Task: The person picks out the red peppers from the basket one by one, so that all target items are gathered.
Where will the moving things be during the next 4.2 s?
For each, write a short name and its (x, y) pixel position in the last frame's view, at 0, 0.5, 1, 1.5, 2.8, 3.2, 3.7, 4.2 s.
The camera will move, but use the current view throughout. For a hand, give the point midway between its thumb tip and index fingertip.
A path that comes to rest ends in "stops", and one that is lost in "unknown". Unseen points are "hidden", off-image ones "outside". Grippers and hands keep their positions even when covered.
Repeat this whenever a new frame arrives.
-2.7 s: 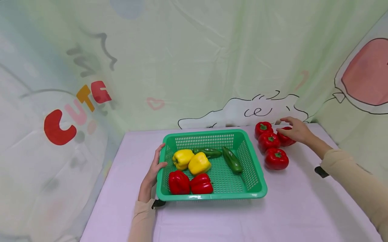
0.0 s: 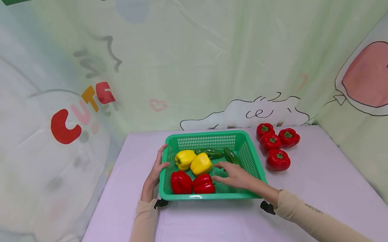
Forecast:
red bell pepper: (204, 184) (203, 184) (204, 184) (208, 181) (217, 171) (223, 168) (229, 165) (234, 161)
right hand: (222, 172) (216, 181) (215, 182) (215, 180) (224, 170) (229, 168) (236, 165) (242, 160)

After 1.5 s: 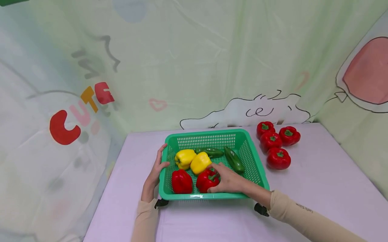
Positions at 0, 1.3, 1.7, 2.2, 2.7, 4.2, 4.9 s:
red bell pepper: (208, 181) (217, 171) (223, 168) (229, 165) (234, 160) (247, 154) (263, 147)
right hand: (215, 179) (224, 169) (229, 167) (236, 164) (242, 159) (256, 152) (273, 143)

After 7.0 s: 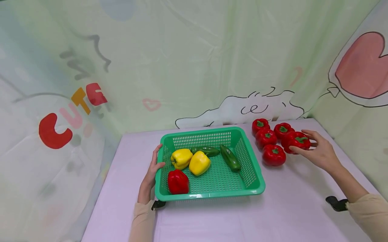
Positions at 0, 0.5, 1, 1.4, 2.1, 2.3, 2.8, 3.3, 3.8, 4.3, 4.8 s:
red bell pepper: (296, 143) (293, 144) (292, 146) stops
right hand: (305, 138) (303, 141) (300, 142) (300, 143) (299, 144) (299, 143) (299, 143) (300, 145) (299, 146) (300, 146) (304, 140)

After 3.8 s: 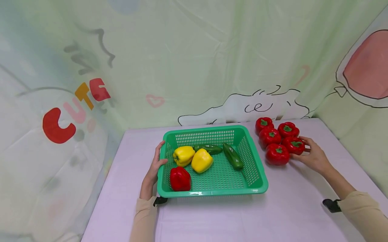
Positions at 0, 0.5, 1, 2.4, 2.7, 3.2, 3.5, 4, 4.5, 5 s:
right hand: (304, 146) (304, 146) (308, 140) (259, 143) (243, 148) (227, 154) (219, 159) (199, 170) (188, 175) (185, 174)

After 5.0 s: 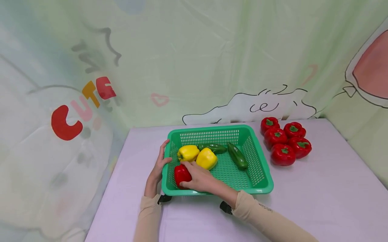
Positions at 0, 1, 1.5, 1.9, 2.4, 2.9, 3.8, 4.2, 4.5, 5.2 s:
red bell pepper: (184, 176) (192, 178) (193, 178) (194, 179) (199, 178) (199, 177) (200, 172) (200, 171) (202, 169) (207, 166)
right hand: (190, 173) (203, 174) (201, 171) (203, 173) (204, 179) (204, 177) (207, 170) (207, 169) (210, 166) (215, 162)

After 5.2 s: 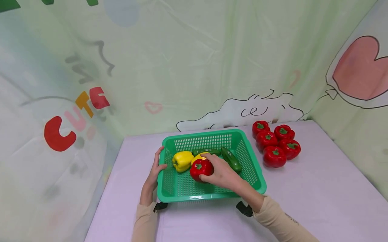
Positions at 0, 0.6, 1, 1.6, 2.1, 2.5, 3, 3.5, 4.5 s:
red bell pepper: (202, 170) (208, 168) (212, 165) (223, 158) (243, 151) (247, 151) (251, 150) (263, 148) (302, 151)
right hand: (210, 166) (217, 164) (222, 162) (234, 156) (254, 149) (259, 148) (265, 146) (278, 145) (316, 149)

